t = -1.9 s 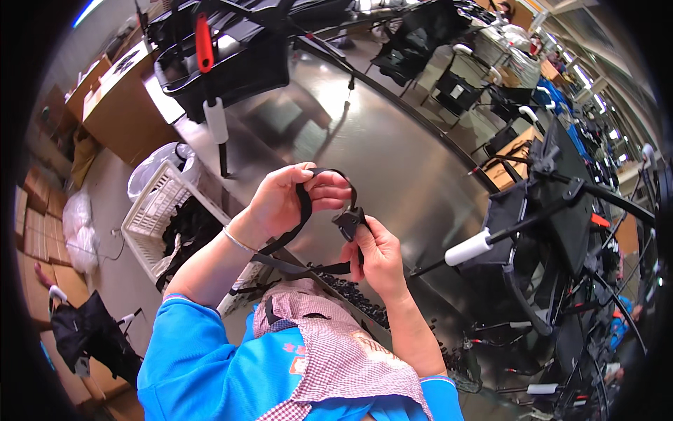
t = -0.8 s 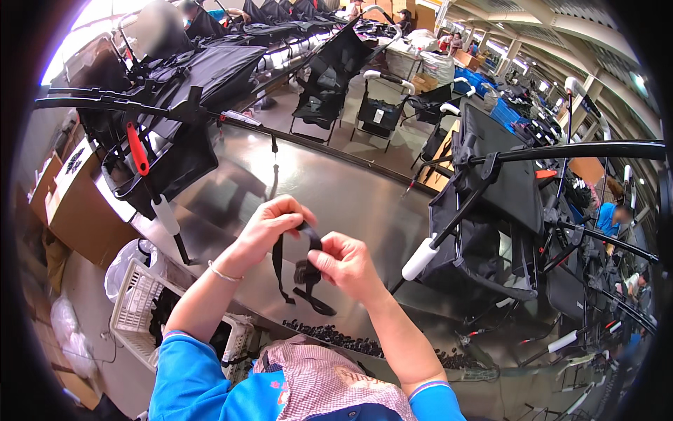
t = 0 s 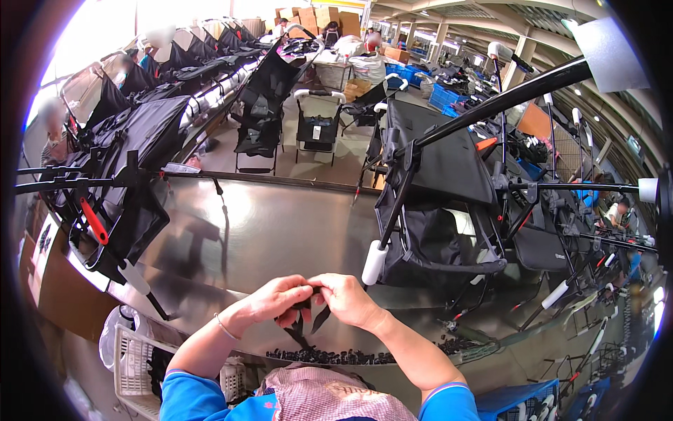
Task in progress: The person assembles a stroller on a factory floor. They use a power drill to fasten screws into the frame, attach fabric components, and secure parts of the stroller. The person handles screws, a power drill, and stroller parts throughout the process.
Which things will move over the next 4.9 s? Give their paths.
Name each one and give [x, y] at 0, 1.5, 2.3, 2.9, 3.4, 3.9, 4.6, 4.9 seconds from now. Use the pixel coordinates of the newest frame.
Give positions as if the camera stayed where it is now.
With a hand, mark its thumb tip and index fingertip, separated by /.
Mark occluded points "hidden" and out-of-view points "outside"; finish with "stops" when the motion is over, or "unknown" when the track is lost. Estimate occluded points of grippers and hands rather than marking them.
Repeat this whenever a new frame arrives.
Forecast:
black strap with buckle: [304, 312] [401, 298] [437, 305] [390, 300] [406, 293] [379, 223] [341, 133] [342, 135]
black stroller frame with fabric seat: [436, 195] [436, 195] [423, 193] [359, 185] [369, 173] [383, 166] [383, 162] [376, 167]
left hand: [309, 289]/[313, 299] [360, 300]/[352, 301] [401, 111]/[381, 130] [293, 96]/[294, 102] [334, 76]/[327, 62] [368, 84]/[363, 65] [319, 90]/[310, 88] [308, 76]/[309, 78]
right hand: [323, 291]/[310, 284] [427, 308]/[432, 293] [438, 276]/[436, 275] [393, 250]/[391, 245] [424, 239]/[422, 242] [425, 100]/[430, 106] [344, 108]/[331, 96] [361, 115]/[358, 114]

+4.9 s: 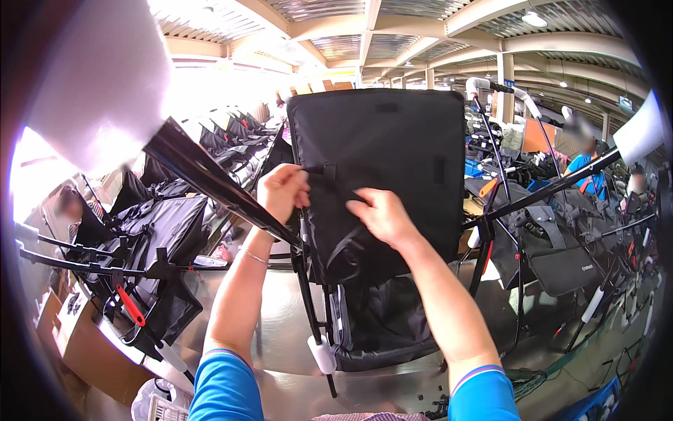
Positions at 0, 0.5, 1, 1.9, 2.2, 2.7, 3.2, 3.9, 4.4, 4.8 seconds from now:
black strap with buckle: [345, 221] [347, 186] [330, 195] [264, 219] [264, 219] hidden hidden hidden hidden hidden
black stroller frame with fabric seat: [379, 247] [373, 259] [373, 259] [284, 295] [226, 317] [286, 253] stops
black stroller frame with fabric seat: [547, 240] [547, 240] [547, 240] [547, 240] [547, 240] [547, 240] [547, 240] [531, 241] [538, 235] [541, 242]
left hand: [301, 176]/[303, 176] [217, 221]/[220, 223] [198, 293]/[202, 298] [263, 348]/[245, 335] [182, 400]/[181, 394] outside [421, 385]/[423, 381] [492, 286]/[489, 297] [491, 237]/[497, 245] [485, 215]/[500, 216]
right hand: [353, 204]/[351, 203] [401, 209]/[412, 207] [424, 241]/[426, 240] [394, 302]/[399, 289] [293, 318]/[302, 301] [301, 344]/[314, 320] [523, 349]/[530, 344] [564, 319]/[561, 321] [612, 297]/[617, 282] [622, 258]/[625, 244]

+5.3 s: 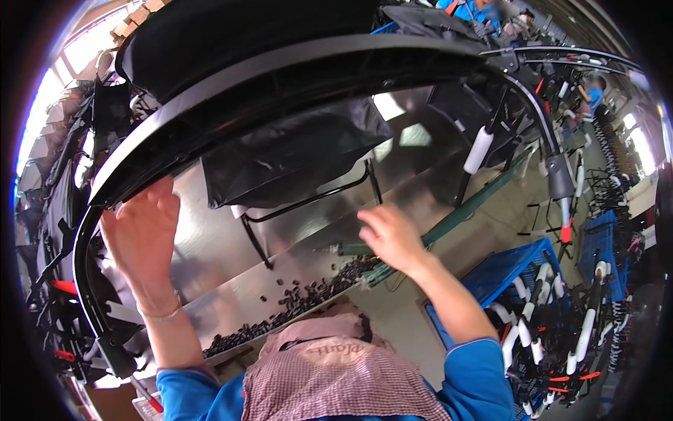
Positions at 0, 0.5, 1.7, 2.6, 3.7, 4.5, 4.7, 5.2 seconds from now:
black stroller frame with fabric seat: [294, 111] [268, 139] [268, 139] [268, 139] [296, 90] [298, 98] [294, 102] [287, 99]
green power drill: [354, 249] [353, 245] [287, 290] [262, 290] [275, 273] [283, 276] stops
small black screw with washer: hidden hidden [230, 257] [217, 247] [235, 206] [242, 209] stops
left hand: [107, 191]/[123, 174] [220, 273]/[223, 274] [229, 262]/[229, 255] [218, 251]/[214, 247] [224, 120]/[226, 113] [230, 133]/[215, 131] [222, 136]/[210, 134] [206, 132]/[200, 132]
right hand: [368, 237]/[367, 225] [366, 255]/[366, 238] [287, 308]/[293, 298] [263, 286]/[259, 301] [272, 292]/[285, 284] [280, 297]/[288, 283] [279, 300]/[290, 289] [275, 303]/[284, 288]

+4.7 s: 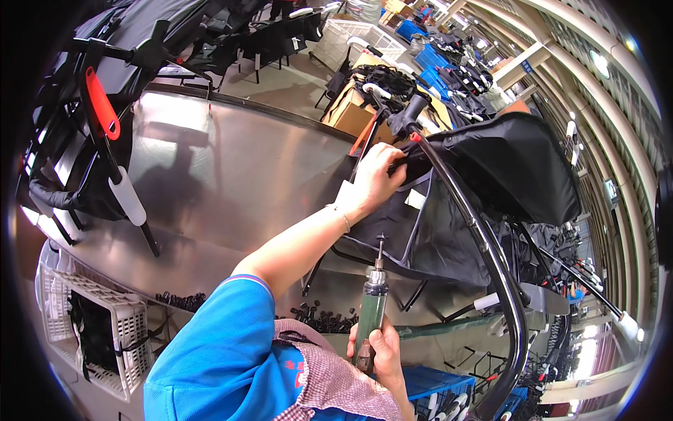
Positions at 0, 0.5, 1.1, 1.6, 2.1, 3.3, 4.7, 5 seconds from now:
green power drill: [371, 313] [366, 312] [363, 309] [361, 308] [366, 317] [361, 319] [394, 255] [393, 248]
small black screw with washer: [382, 239] [375, 237] [369, 233] [370, 235] [380, 243] [369, 244] [414, 175] [411, 170]
left hand: [402, 166]/[401, 155] [397, 149]/[395, 144] [392, 152]/[397, 142] [535, 127]/[528, 116] [544, 103]/[541, 101] [394, 161]/[403, 152] [411, 167]/[407, 148] [408, 170]/[407, 148]
right hand: [376, 333]/[363, 322] [369, 332]/[359, 318] [363, 329]/[355, 316] [361, 330]/[352, 318] [361, 336]/[354, 326] [358, 340]/[353, 326] [398, 279]/[378, 249] [393, 262]/[379, 241]

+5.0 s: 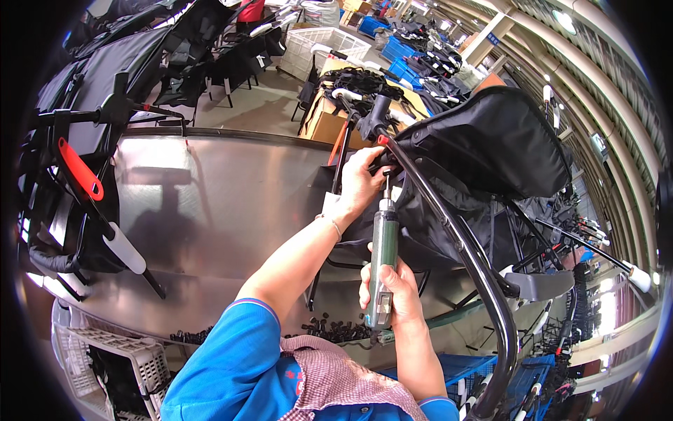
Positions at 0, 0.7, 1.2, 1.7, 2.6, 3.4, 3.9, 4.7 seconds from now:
green power drill: [384, 253] [384, 245] [387, 243] [391, 237] [314, 328] [305, 331] [325, 337] [333, 331]
small black screw with washer: hidden hidden hidden hidden hidden hidden [293, 271] [309, 268]
left hand: [387, 171]/[382, 150] [385, 167]/[386, 156] [384, 165]/[384, 156] [384, 160]/[385, 153] [212, 332]/[209, 326] [240, 284]/[240, 282] [288, 274]/[288, 263] [303, 269]/[314, 264]
right hand: [385, 268]/[370, 248] [377, 259]/[372, 246] [382, 255]/[372, 243] [402, 244]/[373, 235] [322, 344]/[308, 326] [306, 360]/[300, 333] [320, 367]/[318, 335] [332, 357]/[325, 331]

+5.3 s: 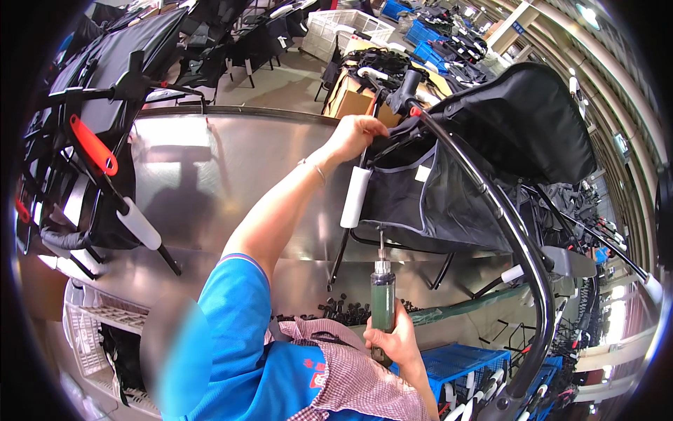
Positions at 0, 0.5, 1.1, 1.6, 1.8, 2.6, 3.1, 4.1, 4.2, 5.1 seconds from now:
black stroller frame with fabric seat: [478, 168] [478, 175] [476, 173] [474, 173] [473, 172] [478, 171] [478, 171] [403, 180] stops
green power drill: [383, 305] [379, 305] [381, 299] [397, 253] [399, 236] [399, 219] [399, 213] [347, 307] [344, 313] [346, 341]
small black screw with washer: [381, 228] [376, 229] [380, 225] [401, 180] [405, 162] [401, 150] hidden hidden hidden hidden
left hand: [376, 137]/[381, 134] [403, 153]/[392, 144] [397, 155]/[394, 150] [402, 155]/[393, 139] [403, 156]/[396, 141] [397, 151]/[399, 141] [399, 148]/[400, 143] [240, 282]/[241, 279] [236, 298]/[236, 295] [323, 270]/[323, 274]
right hand: [365, 333]/[376, 301] [360, 332]/[372, 304] [364, 324]/[373, 296] [383, 275]/[387, 258] [387, 248]/[390, 239] [393, 226]/[386, 241] [387, 223]/[384, 219] [349, 326]/[338, 309] [347, 335]/[334, 315] [332, 371]/[344, 326]

